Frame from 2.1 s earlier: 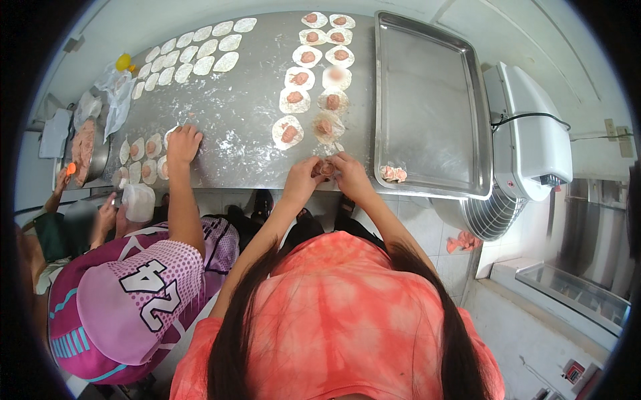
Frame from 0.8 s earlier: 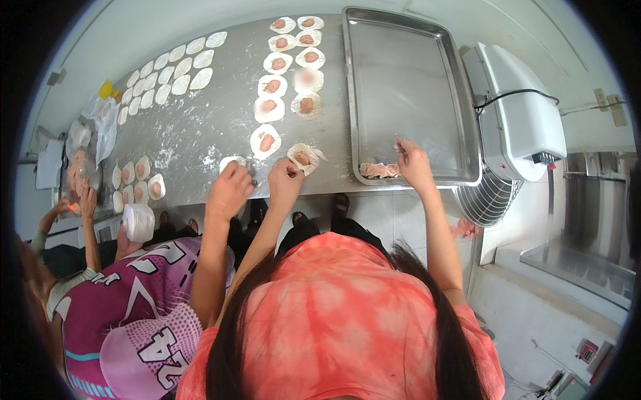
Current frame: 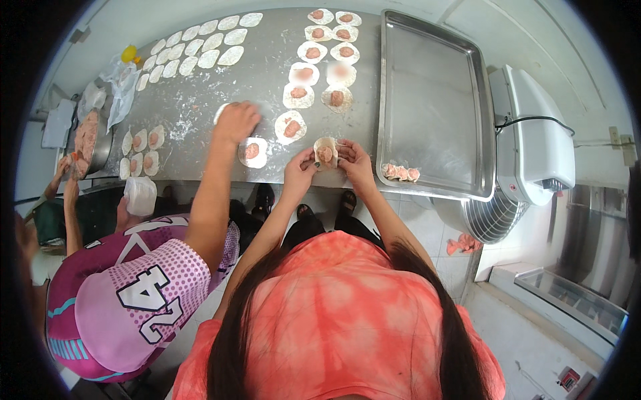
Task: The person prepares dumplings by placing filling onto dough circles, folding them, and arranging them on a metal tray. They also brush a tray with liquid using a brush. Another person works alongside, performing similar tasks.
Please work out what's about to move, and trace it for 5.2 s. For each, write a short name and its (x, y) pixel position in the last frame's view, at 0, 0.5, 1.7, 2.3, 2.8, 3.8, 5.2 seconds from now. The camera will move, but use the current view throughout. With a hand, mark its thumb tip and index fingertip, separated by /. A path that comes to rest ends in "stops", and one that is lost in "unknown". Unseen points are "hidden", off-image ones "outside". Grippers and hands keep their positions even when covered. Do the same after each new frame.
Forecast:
meat dumpling in white wrapper: (325, 153) (333, 155) (327, 170) (330, 167) (330, 167) (327, 165) hidden
meat dumpling in white wrapper: (337, 98) (337, 98) (337, 98) (337, 98) (337, 98) (337, 98) (322, 143)
left hand: (313, 166)/(313, 148) (320, 160)/(322, 149) (325, 178)/(322, 165) (328, 173)/(324, 161) (327, 173)/(324, 164) (320, 171)/(318, 165) (313, 152)/(308, 144)
right hand: (337, 158)/(337, 143) (342, 158)/(342, 144) (340, 174)/(334, 161) (343, 170)/(339, 160) (340, 168)/(334, 159) (336, 170)/(328, 157) (402, 165)/(400, 142)

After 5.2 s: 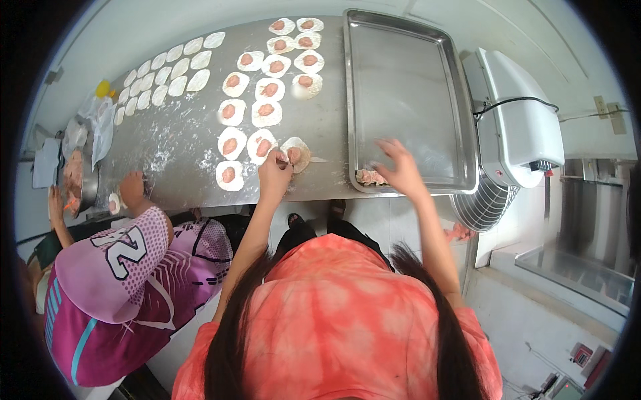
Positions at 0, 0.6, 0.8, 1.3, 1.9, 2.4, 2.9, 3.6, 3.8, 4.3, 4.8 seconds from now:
meat dumpling in white wrapper: (294, 155) (294, 165) (297, 162) (300, 164) (303, 174) (306, 174) (304, 174) (305, 175) (304, 175) (419, 166) (412, 176)
left hand: (289, 164)/(283, 157) (285, 176)/(283, 160) (290, 172)/(290, 158) (295, 171)/(290, 166) (302, 179)/(298, 169) (304, 180)/(298, 171) (305, 178)/(300, 169) (308, 178)/(301, 171) (304, 179)/(301, 172) (303, 104)/(296, 102) (301, 99)/(295, 100)
right hand: (378, 166)/(374, 143) (311, 162)/(306, 151) (314, 164)/(308, 152) (314, 167)/(312, 155) (315, 173)/(307, 162) (318, 173)/(311, 165) (316, 175)/(309, 165) (318, 176)/(308, 164) (315, 177)/(305, 165) (420, 172)/(416, 160) (415, 193)/(407, 171)

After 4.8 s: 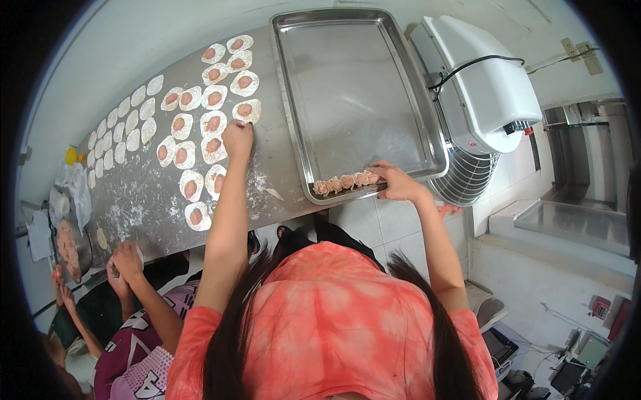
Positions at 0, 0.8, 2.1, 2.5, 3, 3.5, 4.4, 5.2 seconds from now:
meat dumpling in white wrapper: (245, 111) (251, 194) (251, 192) (253, 193) (260, 210) (263, 209) stops
left hand: (248, 125)/(243, 127) (249, 205)/(241, 189) (248, 192)/(246, 186) (255, 200)/(249, 193) (265, 214)/(257, 205) (267, 212)/(260, 204) (268, 212)/(260, 205) (263, 208)/(260, 200)
right hand: (382, 193)/(368, 172) (267, 183)/(257, 174) (272, 187)/(263, 176) (270, 193)/(264, 182) (277, 206)/(266, 195) (277, 206)/(265, 198) (278, 203)/(267, 197) (277, 202)/(268, 193)

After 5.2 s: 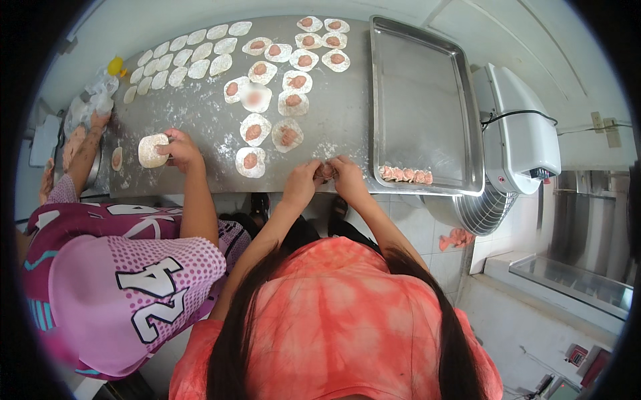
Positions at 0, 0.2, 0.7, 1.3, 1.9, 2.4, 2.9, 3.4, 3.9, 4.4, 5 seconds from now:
meat dumpling in white wrapper: (324, 171) (325, 170) (443, 161) (433, 180) stops
meat dumpling in white wrapper: (337, 59) (337, 59) (337, 59) (339, 82) (328, 152) (313, 163) (320, 158) (327, 154) (326, 161) (325, 169) (329, 172)
left hand: (320, 176)/(320, 167) (318, 177)/(320, 169) (324, 84)/(315, 83) (322, 97)/(313, 96) (311, 166)/(304, 154) (305, 171)/(289, 155) (308, 167)/(305, 153) (317, 163)/(313, 160) (315, 172)/(311, 165) (321, 175)/(314, 162) (327, 180)/(324, 164)
right hand: (335, 175)/(330, 164) (332, 174)/(327, 164) (441, 169)/(438, 156) (437, 191)/(429, 176) (385, 159)/(380, 141) (327, 164)/(325, 157) (331, 165)/(329, 154) (334, 163)/(334, 152) (337, 168)/(334, 156) (337, 170)/(330, 158) (339, 172)/(333, 164)

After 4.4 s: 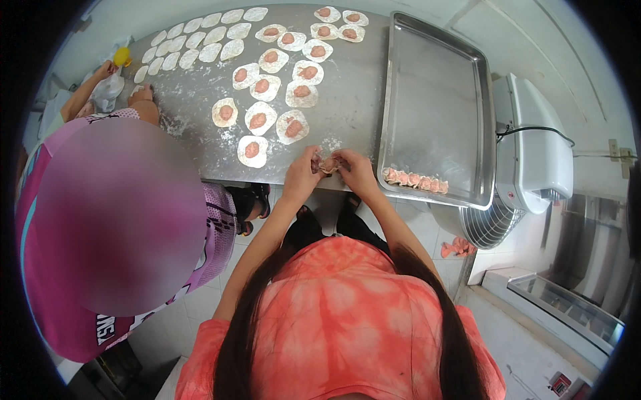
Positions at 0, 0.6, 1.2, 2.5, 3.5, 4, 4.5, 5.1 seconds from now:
meat dumpling in white wrapper: (327, 165) (332, 169) (334, 171) (363, 158) (449, 190) stops
meat dumpling in white wrapper: (351, 33) (351, 33) (351, 33) (351, 33) (363, 55) (339, 125) stops
left hand: (325, 170)/(318, 156) (330, 176)/(328, 159) (336, 173)/(330, 164) (325, 127)/(325, 121) (353, 75)/(351, 64) (319, 145)/(317, 136) (327, 137)/(322, 133) (333, 123)/(333, 122)
right hand: (341, 167)/(335, 153) (343, 169)/(338, 161) (344, 173)/(340, 164) (364, 161)/(362, 150) (450, 205)/(445, 186) (392, 144)/(390, 127) (346, 125)/(351, 118) (350, 128)/(358, 116)

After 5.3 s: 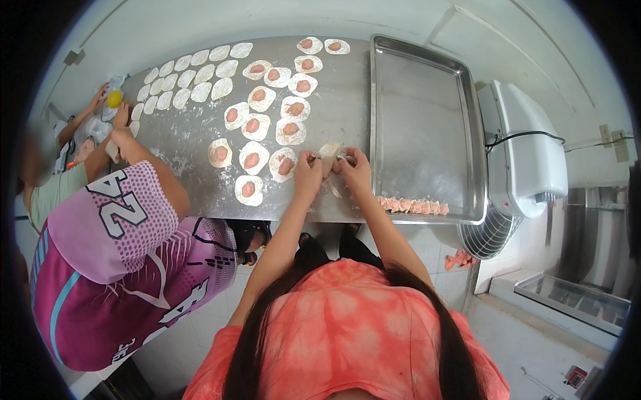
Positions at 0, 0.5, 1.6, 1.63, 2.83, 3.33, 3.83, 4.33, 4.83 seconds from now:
meat dumpling in white wrapper: (330, 158) (321, 162) (321, 172) (320, 172) (311, 197) stops
left hand: (316, 158)/(313, 154) (310, 164)/(311, 162) (315, 181)/(314, 168) (314, 180)/(313, 167) (308, 207)/(302, 201) (311, 209)/(308, 194) (317, 208)/(313, 197) stops
right hand: (340, 162)/(346, 149) (336, 169)/(342, 157) (339, 177)/(336, 163) (339, 178)/(336, 163) (326, 204)/(320, 189) (323, 206)/(324, 193) (328, 206)/(322, 194) (332, 203)/(324, 193) (326, 202)/(321, 192)

